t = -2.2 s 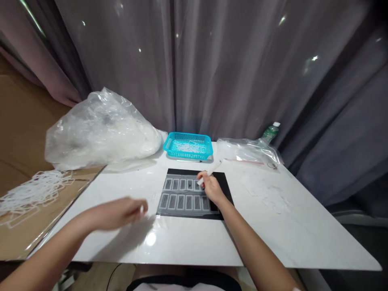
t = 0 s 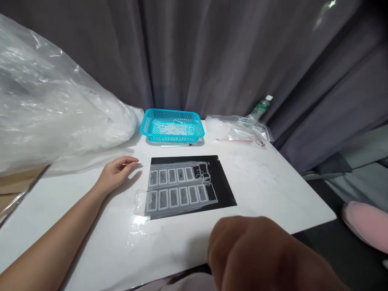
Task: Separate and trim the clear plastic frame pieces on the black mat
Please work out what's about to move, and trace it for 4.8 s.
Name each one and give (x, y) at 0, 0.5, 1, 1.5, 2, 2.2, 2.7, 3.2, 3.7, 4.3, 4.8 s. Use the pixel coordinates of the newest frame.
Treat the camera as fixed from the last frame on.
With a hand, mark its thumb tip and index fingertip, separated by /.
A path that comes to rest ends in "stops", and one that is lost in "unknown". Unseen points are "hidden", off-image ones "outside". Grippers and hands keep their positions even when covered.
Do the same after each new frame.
white tweezers: hidden hidden hidden (222, 188) (222, 190) (223, 191) (225, 196) (231, 195) (236, 185) (216, 196) (219, 199)
left hand: (136, 163)/(137, 162) (139, 166)/(139, 166) (177, 195)/(181, 180) (193, 225)/(206, 202) (193, 224)/(207, 203) (193, 223)/(206, 203) (194, 222)/(206, 204) (195, 221)/(205, 204) (185, 231)/(202, 208) stops

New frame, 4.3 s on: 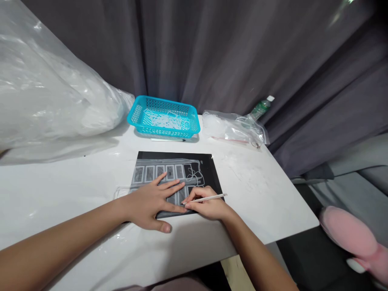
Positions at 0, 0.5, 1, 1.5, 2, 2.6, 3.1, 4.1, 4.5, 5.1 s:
white tweezers: (206, 199) (209, 202) (214, 194) (218, 185) (192, 196) (193, 199) (195, 204) (217, 179) (193, 184) (185, 200)
left hand: (169, 233)/(189, 210) (168, 235)/(189, 210) (167, 238)/(187, 211) (156, 242)/(180, 212) (149, 241)/(174, 211) (149, 242)/(174, 210) (149, 242)/(175, 211) (143, 244)/(171, 212) (143, 241)/(170, 212) (143, 249)/(171, 213)

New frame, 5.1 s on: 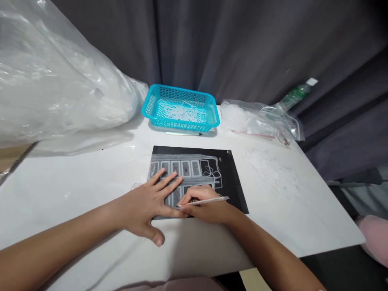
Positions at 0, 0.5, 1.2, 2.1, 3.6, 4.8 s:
white tweezers: (204, 201) (204, 204) (202, 218) (212, 193) (208, 220) (208, 220)
left hand: (160, 249)/(188, 214) (160, 249)/(189, 214) (157, 251)/(187, 214) (154, 249)/(181, 216) (157, 241)/(179, 210) (157, 241)/(179, 212)
right hand: (183, 209)/(185, 211) (185, 209)/(187, 215) (192, 193)/(185, 193) (187, 197)/(187, 195) (187, 216)/(182, 219) (185, 214)/(180, 218)

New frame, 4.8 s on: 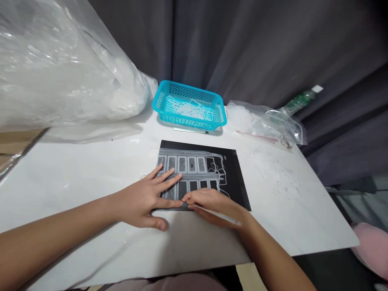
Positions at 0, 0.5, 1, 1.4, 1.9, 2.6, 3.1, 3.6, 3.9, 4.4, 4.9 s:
white tweezers: (214, 213) (227, 206) (212, 207) (213, 208) (216, 211) (235, 199) (214, 207) (215, 211) (225, 204) (227, 197) (243, 189)
right hand: (191, 206)/(186, 210) (204, 194)/(202, 198) (192, 211)/(190, 212) (192, 211)/(191, 212) (193, 206)/(189, 211) (210, 196)/(209, 199) (194, 213)/(191, 212) (195, 209)/(190, 213) (199, 207)/(200, 210) (204, 198)/(206, 201) (218, 184)/(220, 187)

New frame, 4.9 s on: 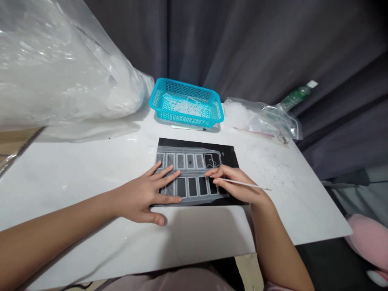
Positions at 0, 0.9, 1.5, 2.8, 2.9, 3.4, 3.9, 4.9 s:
white tweezers: (240, 184) (244, 177) (214, 190) (216, 204) (216, 204) (215, 195) (216, 204) (218, 216)
left hand: (162, 225)/(183, 201) (162, 231)/(185, 200) (166, 230)/(185, 199) (161, 233)/(183, 204) (162, 233)/(183, 205) unknown
right hand: (216, 179)/(218, 182) (216, 171)/(215, 171) (189, 195)/(190, 199) (192, 200)/(190, 204) (192, 200)/(190, 204) (191, 198)/(187, 198) (191, 204)/(187, 208) (192, 198)/(185, 201)

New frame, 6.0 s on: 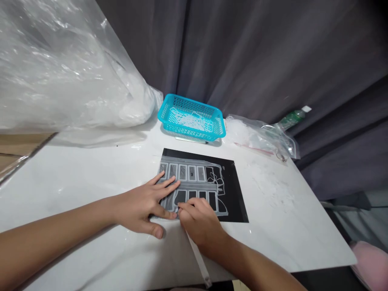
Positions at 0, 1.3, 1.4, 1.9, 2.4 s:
white tweezers: (195, 249) (211, 190) (215, 187) (224, 191) (200, 201)
left hand: (161, 239)/(179, 218) (164, 186)/(174, 175) (164, 182)/(174, 171) (160, 209)/(174, 205) (156, 231)/(178, 214)
right hand: (184, 218)/(180, 219) (205, 176)/(204, 171) (212, 173)/(211, 170) (202, 184)/(200, 184) (180, 206)/(180, 210)

